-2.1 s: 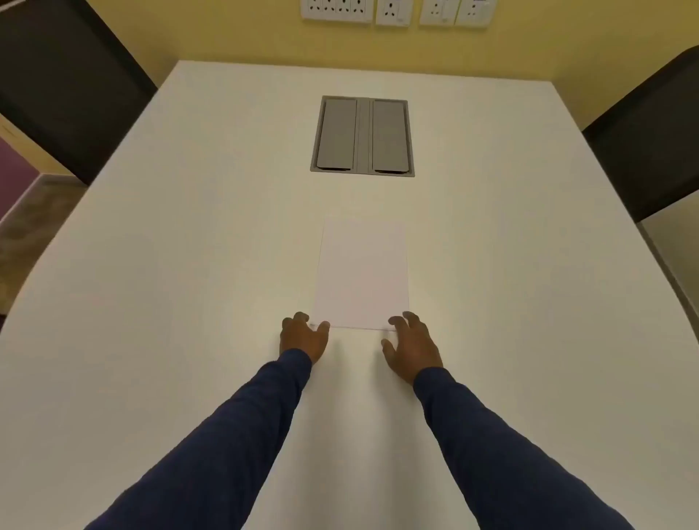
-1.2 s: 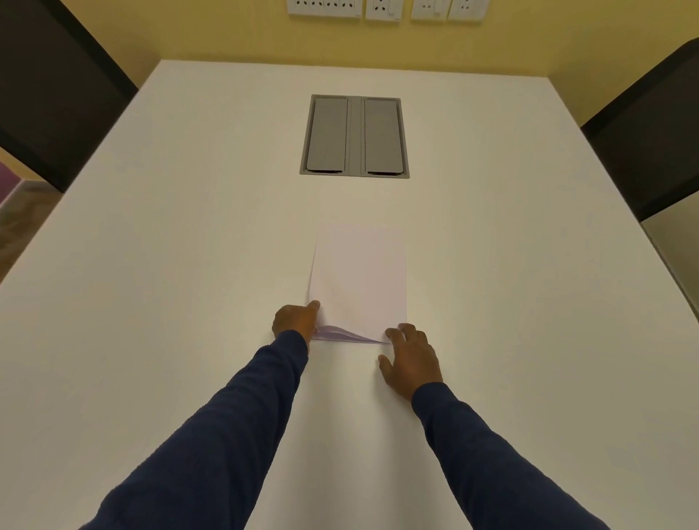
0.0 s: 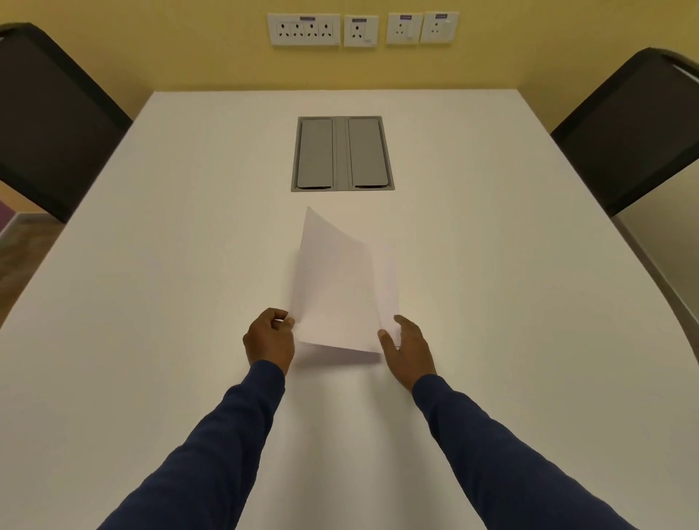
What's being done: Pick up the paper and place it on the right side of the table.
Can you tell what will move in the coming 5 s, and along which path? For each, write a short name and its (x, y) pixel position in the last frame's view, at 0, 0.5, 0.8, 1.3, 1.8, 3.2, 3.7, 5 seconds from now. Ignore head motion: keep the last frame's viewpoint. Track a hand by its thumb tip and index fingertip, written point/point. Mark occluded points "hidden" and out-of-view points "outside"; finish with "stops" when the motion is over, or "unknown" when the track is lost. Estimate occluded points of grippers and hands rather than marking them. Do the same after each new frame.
white paper sheet: (336, 286) (347, 332) (349, 381) (362, 471) outside outside outside outside
left hand: (287, 321)/(290, 319) (270, 392)/(273, 391) (258, 472)/(267, 459) (283, 498)/(289, 479) outside outside outside outside
right hand: (383, 331)/(396, 316) (398, 366)/(396, 367) (418, 423)/(409, 416) outside/(444, 521) outside unknown

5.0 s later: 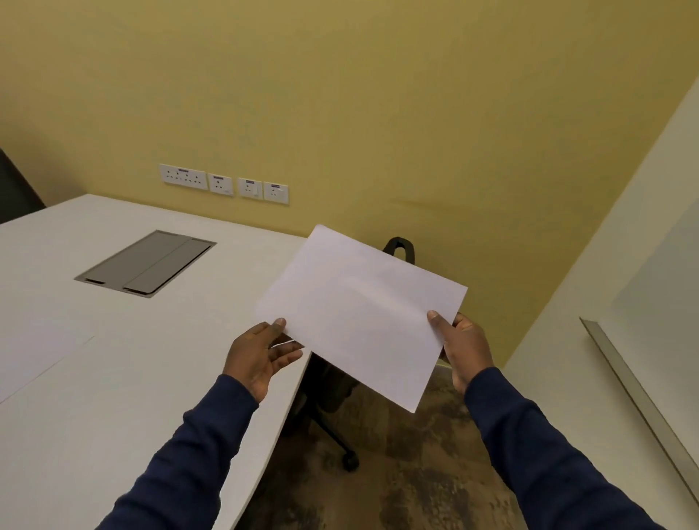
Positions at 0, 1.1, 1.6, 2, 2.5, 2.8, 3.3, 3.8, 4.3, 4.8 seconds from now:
white paper sheet: (362, 313) (285, 272) (281, 291) (283, 296) (279, 291) stops
left hand: (284, 321)/(285, 331) (260, 287)/(258, 288) (255, 301)/(251, 306) (278, 304)/(252, 298) (276, 301)/(252, 295) (276, 299)/(252, 290) (292, 295)/(268, 284) (319, 320)/(288, 300) (297, 363)/(264, 326) outside/(172, 461)
right hand: (430, 312)/(429, 314) (324, 265)/(331, 263) (318, 284)/(320, 284) (319, 284)/(324, 287) (304, 301)/(305, 288) (303, 299)/(304, 283) (303, 292)/(306, 273) (330, 314)/(331, 287) (326, 366)/(337, 327) outside/(304, 483)

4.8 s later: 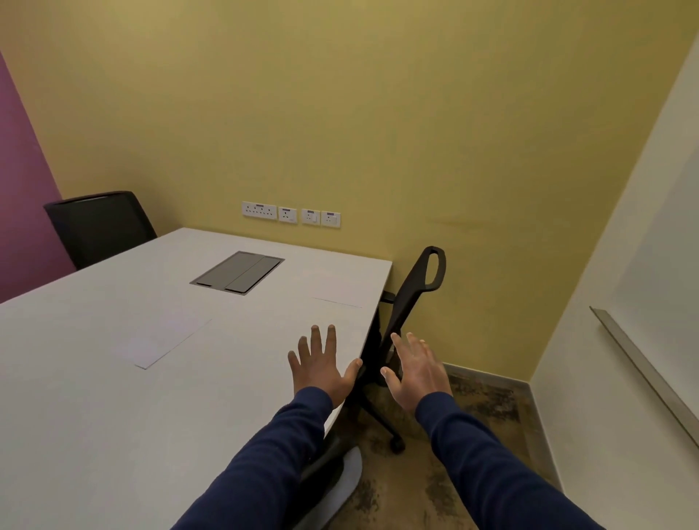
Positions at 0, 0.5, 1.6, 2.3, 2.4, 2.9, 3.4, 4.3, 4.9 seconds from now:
left hand: (356, 358)/(328, 325) (253, 490)/(218, 407) outside outside outside (10, 320)/(20, 313) (71, 335)/(73, 334) (121, 346)/(116, 341) (123, 332)/(120, 335)
right hand: (384, 366)/(396, 332) (336, 518)/(367, 439) outside outside outside/(6, 294) (40, 322)/(73, 305) (92, 339)/(120, 328) (130, 358)/(153, 353) (132, 358)/(153, 352)

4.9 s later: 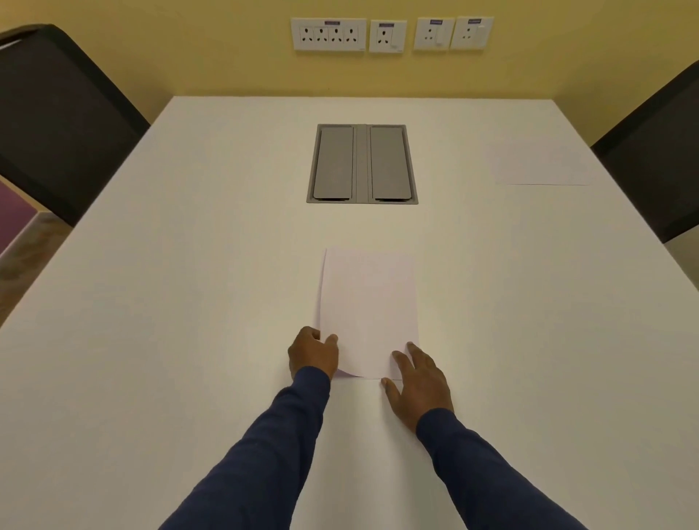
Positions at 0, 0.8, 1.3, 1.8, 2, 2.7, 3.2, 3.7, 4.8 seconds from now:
white paper sheet: (369, 311) (384, 312) (377, 403) (442, 502) (483, 489) (658, 491) (643, 497) (623, 484) (629, 470)
left hand: (332, 335)/(321, 339) (296, 370)/(297, 388) (260, 514)/(254, 481) (344, 493)/(349, 454) (392, 487)/(393, 452) (594, 499)/(594, 505) (586, 522)/outside (598, 526)/(544, 456) (547, 490)/(494, 429)
right hand: (386, 376)/(397, 350) (423, 375)/(431, 374) (444, 479)/(440, 451) outside outside outside outside outside (600, 511)/(619, 468)

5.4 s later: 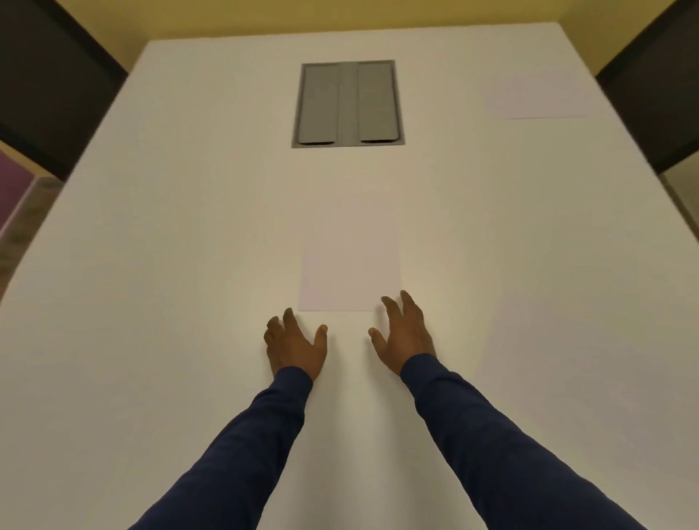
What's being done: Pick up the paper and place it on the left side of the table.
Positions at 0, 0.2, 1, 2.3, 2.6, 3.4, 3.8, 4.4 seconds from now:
white paper sheet: (351, 250) (351, 250) (351, 250) (230, 322) (179, 402) outside (103, 450) (119, 378)
left hand: (322, 326)/(286, 311) (323, 305)/(292, 292) (309, 278)/(305, 284) (98, 358)/(113, 360) outside outside outside (30, 425)/(15, 439)
right hand: (374, 329)/(385, 298) (364, 317)/(379, 289) (368, 316)/(380, 289) (322, 331)/(366, 275) (269, 371)/(326, 279) outside/(193, 524) (174, 424)/(183, 421) (173, 338)/(184, 344)

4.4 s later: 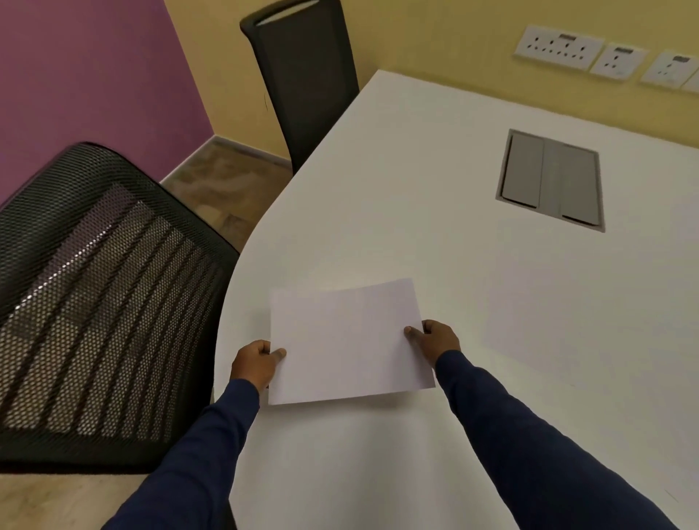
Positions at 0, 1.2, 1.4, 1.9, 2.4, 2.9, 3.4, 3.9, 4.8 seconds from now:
white paper sheet: (535, 319) (535, 319) (535, 319) (535, 319) (535, 319) (542, 315) (541, 316) (651, 304) outside
left hand: (282, 352)/(273, 358) (324, 364)/(295, 326) (324, 364)/(295, 325) (422, 350)/(390, 310) (542, 378)/(501, 337) (565, 361)/(519, 318) (535, 321)/(527, 323) (613, 326)/(611, 331) unknown
right hand: (408, 329)/(409, 337) (381, 350)/(402, 327) (382, 350)/(402, 326) (489, 351)/(513, 336) (556, 382)/(590, 368) (553, 384)/(582, 369) (572, 374)/(600, 362) (645, 353)/outside unknown

